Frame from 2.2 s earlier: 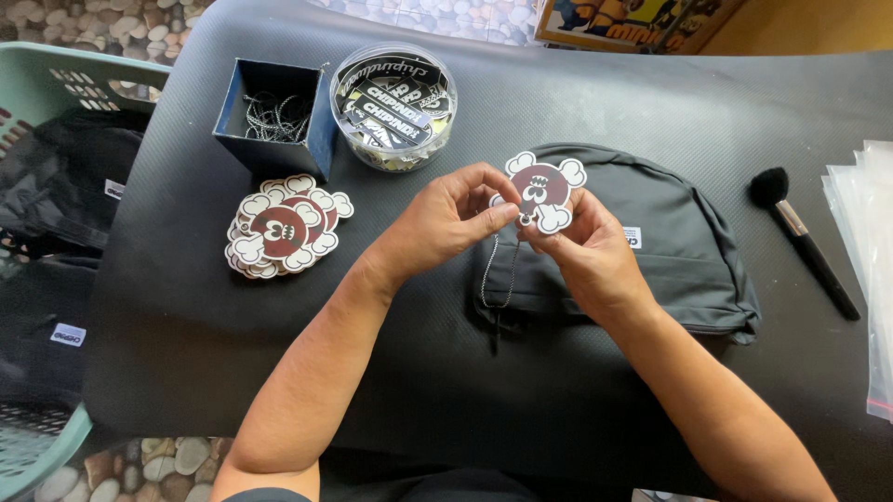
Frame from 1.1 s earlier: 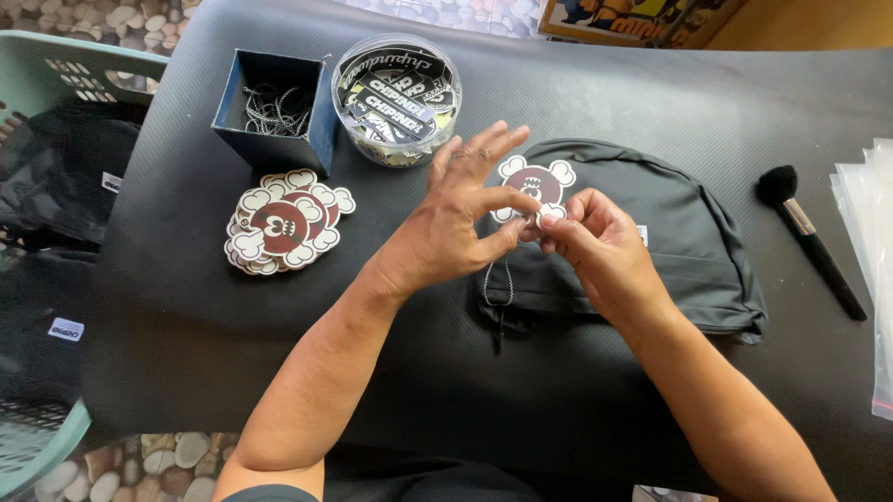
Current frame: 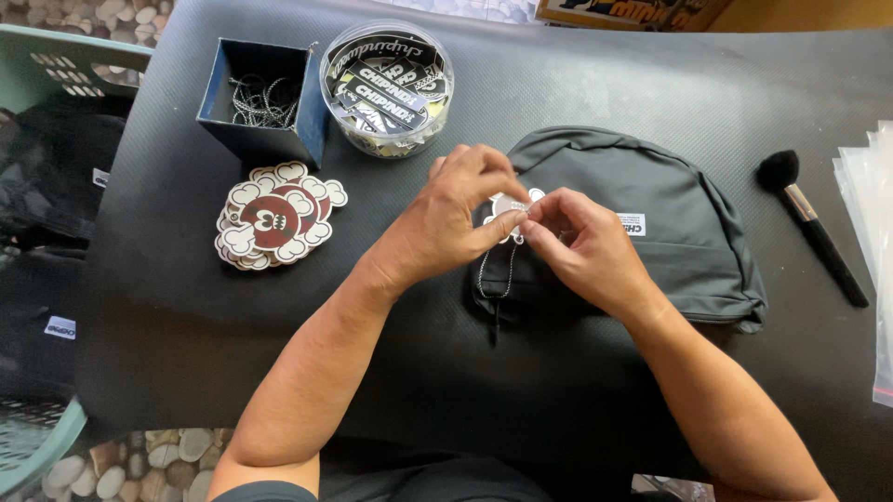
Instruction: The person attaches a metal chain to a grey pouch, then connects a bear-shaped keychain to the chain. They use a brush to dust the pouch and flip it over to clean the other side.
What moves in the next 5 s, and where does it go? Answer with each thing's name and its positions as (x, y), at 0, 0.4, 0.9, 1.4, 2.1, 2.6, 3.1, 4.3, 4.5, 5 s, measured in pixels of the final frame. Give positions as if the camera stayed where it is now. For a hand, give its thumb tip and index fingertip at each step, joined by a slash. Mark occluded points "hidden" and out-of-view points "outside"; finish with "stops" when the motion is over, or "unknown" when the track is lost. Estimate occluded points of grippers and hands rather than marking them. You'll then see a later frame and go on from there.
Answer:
brown and white bear-shaped keychain: (513, 215) (515, 212) (517, 217) (516, 222) (522, 259) (517, 260) (516, 261) (527, 284) (527, 284) (521, 293)
thin metal ball chain: (497, 265) (500, 263) (501, 263) (508, 272) (517, 263) (518, 255) (519, 259) (524, 267) (526, 268) (503, 277)
left hand: (527, 220)/(524, 208) (504, 282)/(461, 267) (482, 267)/(479, 271) (509, 246)/(503, 237) (530, 252)/(527, 246) (527, 256)/(522, 254) (527, 257)/(524, 259) (534, 268)/(537, 248) (544, 271)/(542, 254) (513, 269)/(513, 263)
right hand: (523, 226)/(526, 220) (528, 218)/(538, 215) (525, 228)/(535, 221) (532, 228)/(533, 218) (526, 239)/(526, 230) (528, 243)/(523, 224) (525, 242)/(520, 232) (538, 244)/(533, 235) (538, 250)/(534, 239) (531, 276)/(506, 275)

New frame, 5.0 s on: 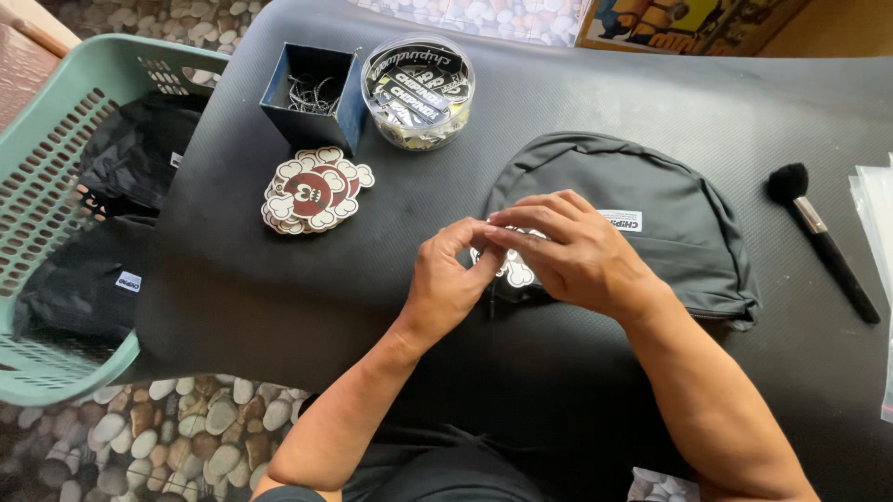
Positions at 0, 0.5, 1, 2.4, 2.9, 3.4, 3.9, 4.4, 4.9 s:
brown and white bear-shaped keychain: (511, 259) (507, 253) (508, 249) (501, 251) (501, 246) (502, 245) (503, 238) stops
thin metal ball chain: (495, 244) (503, 239) (514, 234) (513, 240) (515, 231) (514, 230) (507, 225) (504, 232) (502, 232)
left hand: (509, 243)/(509, 238) (508, 238)/(513, 234) (511, 238)/(512, 231) (508, 241)/(507, 237) (506, 245)/(499, 237) (504, 243)/(497, 237) (503, 241)/(496, 238) (503, 239)/(497, 233) (504, 235)/(494, 226)
right hand: (515, 237)/(495, 236) (526, 225)/(516, 228) (530, 214)/(527, 214) (526, 246)/(522, 242) (539, 234)/(531, 237) (536, 239)/(524, 238) (530, 229)/(514, 219) (519, 240)/(501, 222) (515, 236)/(499, 222)

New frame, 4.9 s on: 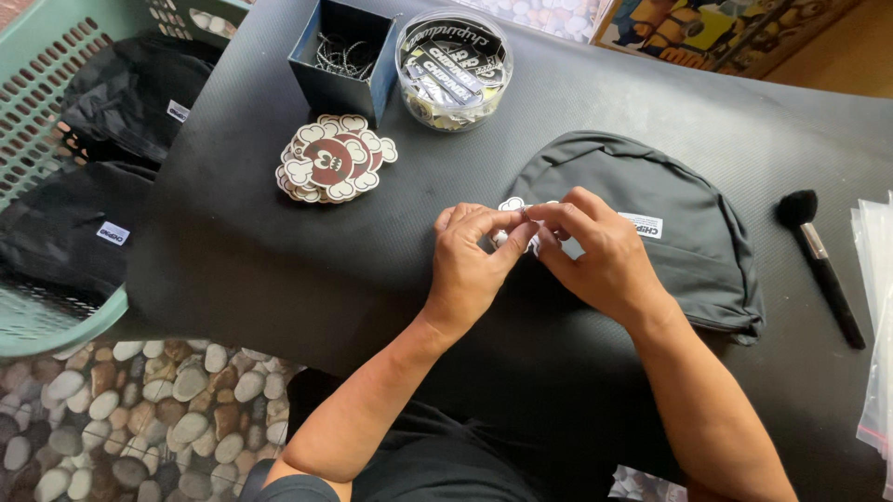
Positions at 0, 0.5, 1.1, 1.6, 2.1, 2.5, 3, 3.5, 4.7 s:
right hand: (543, 230)/(530, 215) (539, 229)/(541, 219) (542, 221)/(534, 220) (542, 225)/(536, 220) (546, 218)/(552, 201) (530, 221)/(535, 221) (527, 224)/(528, 218) (533, 219)/(536, 216) (534, 212)/(539, 214)

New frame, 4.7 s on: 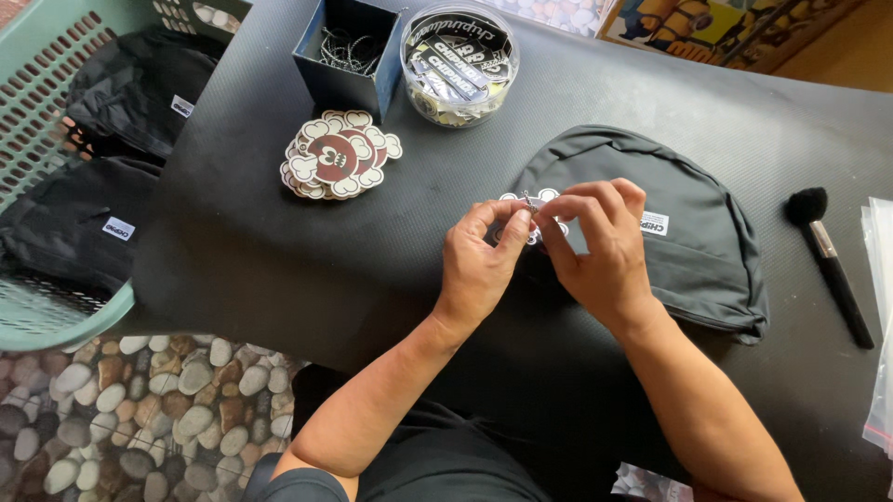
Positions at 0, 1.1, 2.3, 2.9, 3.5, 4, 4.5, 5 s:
thin metal ball chain: (530, 211) (542, 215) (548, 215) stops
left hand: (525, 214)/(529, 211) (544, 221)/(538, 218) (550, 229)/(544, 223) stops
right hand: (539, 209)/(545, 210) (550, 213)/(553, 217) (562, 212)/(564, 217) (566, 212)/(568, 214) stops

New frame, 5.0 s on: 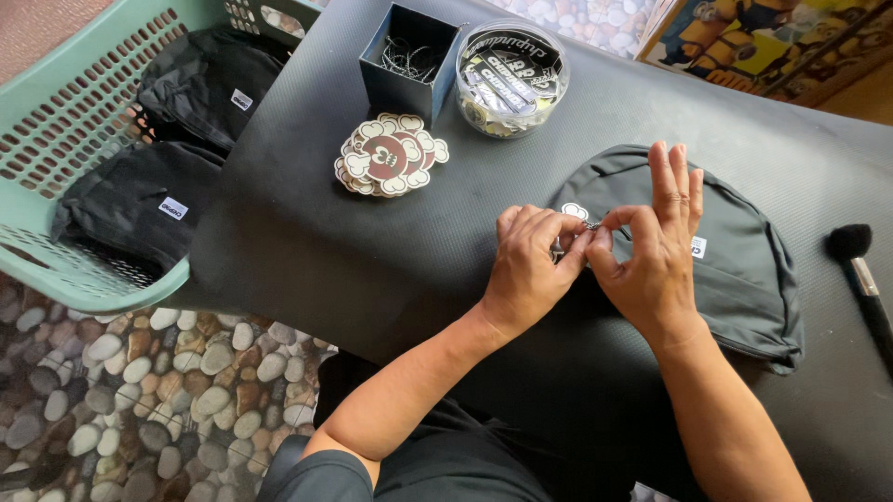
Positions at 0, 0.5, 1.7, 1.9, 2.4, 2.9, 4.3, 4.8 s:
brown and white bear-shaped keychain: (569, 229) (571, 231) (569, 230) (570, 230) (568, 249) (562, 249) (547, 240) (553, 245)
left hand: (593, 237)/(582, 235) (591, 232)/(585, 230) (595, 235)/(588, 231) (595, 237)/(591, 229) (594, 228)/(590, 223) (585, 230)/(577, 225) (577, 229)/(569, 225) (578, 225)/(576, 221)
right hand: (603, 228)/(612, 227) (605, 226)/(613, 226) (607, 228)/(611, 228) (607, 229)/(612, 228) (607, 222)/(603, 217) (595, 225)/(596, 215) (562, 255)/(576, 255) (562, 253)/(581, 257)

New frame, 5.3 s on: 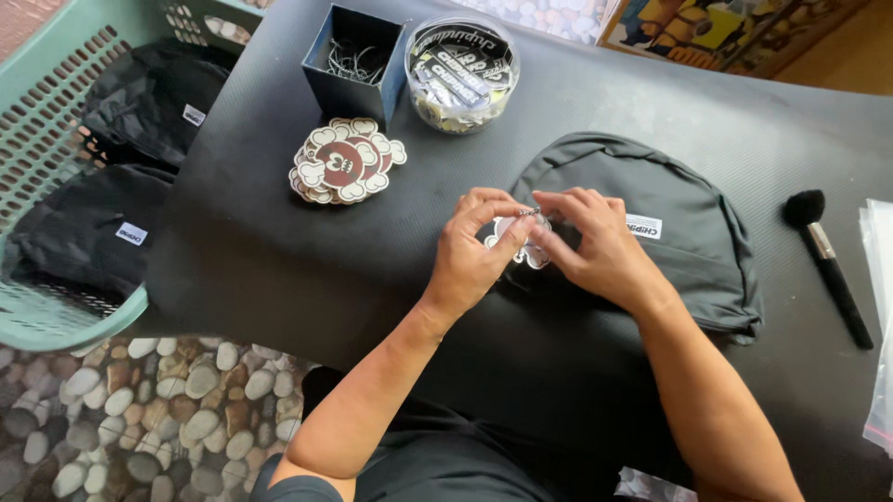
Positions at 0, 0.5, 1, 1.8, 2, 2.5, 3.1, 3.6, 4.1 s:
brown and white bear-shaped keychain: (519, 240) (545, 215) (567, 196) (559, 208) (555, 208) (560, 208) (556, 205) (555, 204) (547, 204)
thin metal ball chain: (530, 215) (532, 233) (541, 235) (540, 233) (539, 232) (545, 226) (541, 221) (542, 218) (536, 224)
left hand: (528, 221)/(528, 212) (533, 227)/(531, 215) (534, 233)/(526, 217) (534, 233)/(520, 225) (532, 232)/(522, 225) (545, 238)/(537, 228) (540, 232)/(536, 224) (540, 230)/(538, 226) (533, 233)/(529, 228)
right hand: (536, 237)/(534, 203) (573, 198)/(569, 182) (599, 176)/(596, 165) (560, 230)/(558, 207) (549, 241)/(555, 226) (548, 230)/(556, 221) (543, 225)/(550, 216) (544, 221)/(551, 215) (538, 222)/(541, 214)

